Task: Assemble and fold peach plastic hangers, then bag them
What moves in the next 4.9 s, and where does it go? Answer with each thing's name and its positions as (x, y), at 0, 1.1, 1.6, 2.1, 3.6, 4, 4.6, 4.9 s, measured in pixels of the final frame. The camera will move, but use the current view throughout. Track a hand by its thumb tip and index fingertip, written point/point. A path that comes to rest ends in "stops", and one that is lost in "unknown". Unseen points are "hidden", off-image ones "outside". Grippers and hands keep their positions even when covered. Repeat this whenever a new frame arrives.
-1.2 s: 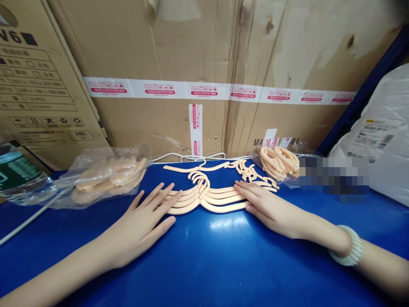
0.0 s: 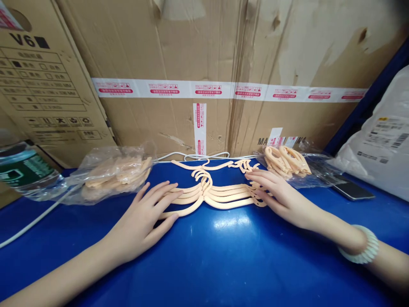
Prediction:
peach plastic hanger: (202, 167) (202, 167) (202, 167) (201, 167) (210, 180) (208, 184) (208, 190) (207, 192)
left hand: (175, 215)/(183, 196) (168, 208)/(179, 199) (165, 206)/(177, 192) (185, 172)/(192, 165) (185, 203)/(198, 195) (181, 204)/(197, 195) (182, 204)/(198, 196) (179, 206)/(198, 198)
right hand: (257, 191)/(243, 178) (263, 182)/(254, 178) (261, 183)/(252, 179) (242, 165)/(237, 164) (264, 175)/(260, 175) (260, 185)/(262, 179) (261, 186)/(264, 187) (261, 190)/(264, 190)

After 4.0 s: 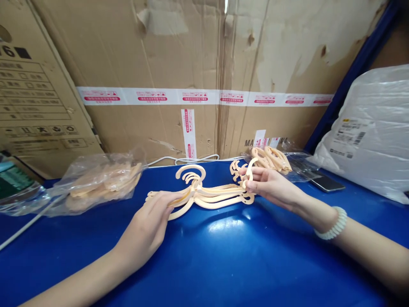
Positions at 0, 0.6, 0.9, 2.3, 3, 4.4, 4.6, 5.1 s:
peach plastic hanger: (197, 186) (196, 192) (196, 194) (192, 184) (190, 213) (193, 203) stops
left hand: (171, 207)/(186, 197) (172, 207)/(187, 198) (169, 209)/(187, 200) (166, 208)/(178, 205) (157, 226)/(156, 239) (173, 223)/(185, 217) stops
right hand: (244, 183)/(247, 178) (245, 185)/(248, 185) (245, 189)/(248, 188) (250, 171)/(245, 172) (254, 206)/(254, 205) (259, 175)/(255, 175) (250, 174)/(253, 170) (249, 158)/(237, 154)

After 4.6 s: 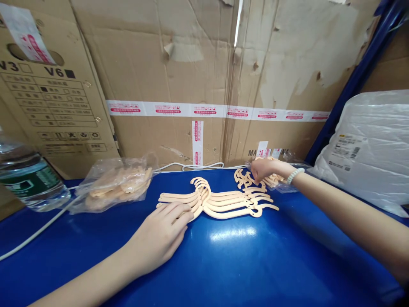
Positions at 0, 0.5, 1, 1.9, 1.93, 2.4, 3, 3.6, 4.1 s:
peach plastic hanger: (202, 206) (203, 207) (203, 207) (203, 207) (203, 207) (203, 207) (209, 195) (210, 193) (209, 191)
peach plastic hanger: (204, 201) (204, 201) (204, 201) (204, 201) (204, 201) (204, 201) (210, 191) (211, 190) (209, 187)
peach plastic hanger: (205, 197) (205, 197) (205, 197) (205, 197) (205, 197) (205, 197) (210, 187) (211, 186) (209, 184)
peach plastic hanger: (206, 194) (206, 194) (206, 194) (206, 194) (206, 194) (206, 194) (211, 184) (211, 183) (208, 180)
peach plastic hanger: (207, 190) (207, 190) (207, 190) (207, 190) (207, 190) (207, 190) (210, 180) (210, 180) (208, 177)
bunch of small peach hanger end pieces: (245, 178) (246, 178) (245, 179) (230, 172) stops
left hand: (183, 224)/(194, 221) (184, 224)/(196, 219) (183, 223)/(196, 218) (183, 225)/(195, 219) (183, 225)/(195, 219) (184, 225)/(197, 215) (201, 206)/(197, 186) (192, 214)/(199, 197) (189, 242)/(195, 212)
right hand: (254, 182)/(256, 178) (253, 167)/(241, 163) (256, 174)/(235, 175) (226, 177)/(227, 172) (224, 176)/(227, 172) (227, 185)/(222, 175) (225, 215)/(223, 185) (229, 206)/(223, 183) (232, 223)/(228, 190)

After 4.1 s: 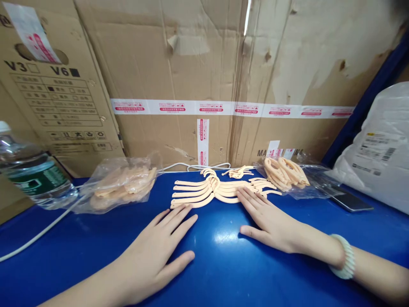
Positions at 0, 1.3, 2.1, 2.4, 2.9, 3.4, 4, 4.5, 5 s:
peach plastic hanger: (213, 194) (211, 194) (211, 194) (211, 194) (211, 194) (211, 194) (211, 191) (227, 192) (236, 199)
peach hanger end piece: hidden hidden (225, 171) (224, 171) (222, 187) (168, 208) (155, 202) (156, 203) (162, 202)
left hand: (192, 251)/(199, 218) (188, 240)/(197, 217) (187, 247)/(202, 243) (188, 246)/(202, 244) (203, 258)/(215, 237) (176, 203)/(177, 214) (172, 203)/(162, 205) (177, 208)/(171, 209) (178, 210)/(171, 214)
right hand: (239, 231)/(235, 194) (242, 206)/(237, 183) (221, 174)/(222, 170) (223, 166)/(224, 166) (226, 184)/(231, 182) (213, 203)/(216, 199) (223, 196)/(223, 187) (232, 197)/(233, 198) (243, 203)/(239, 202)

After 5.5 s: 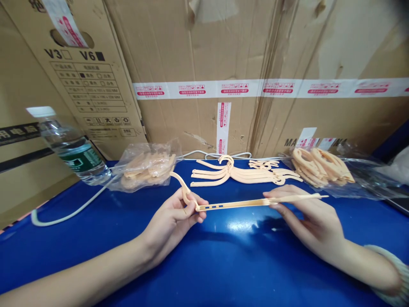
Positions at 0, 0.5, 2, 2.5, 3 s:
peach plastic hanger: (267, 201) (257, 195) (237, 197) (234, 194) (238, 195)
peach hanger end piece: (186, 190) (180, 191) (170, 217) (172, 205) (172, 205)
left hand: (204, 200)/(194, 205) (202, 201)/(189, 201) (233, 291)/(237, 231) (228, 266)/(226, 222) (224, 269)/(223, 228)
right hand: (276, 203)/(267, 203) (273, 209)/(265, 200) (268, 208)/(244, 202) (302, 220)/(296, 210) (299, 211)/(306, 211)

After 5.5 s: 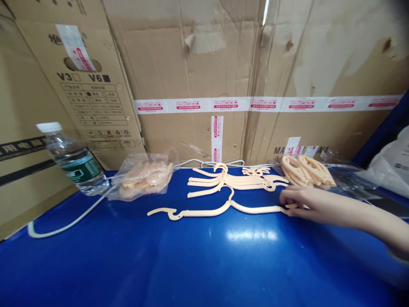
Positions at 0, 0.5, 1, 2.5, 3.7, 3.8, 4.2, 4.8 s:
peach plastic hanger: (223, 182) (223, 182) (223, 182) (223, 182) (223, 182) (223, 182) (222, 179) (260, 197)
peach hanger end piece: hidden hidden hidden (250, 170) (200, 206) (196, 204) (186, 201) (171, 205)
right hand: (285, 211)/(287, 212) (293, 198)/(286, 205) (272, 170)/(267, 172) (258, 172)/(253, 173) (223, 204)/(216, 205) (229, 184)/(225, 184) (238, 186)/(240, 186) (273, 208)/(266, 205)

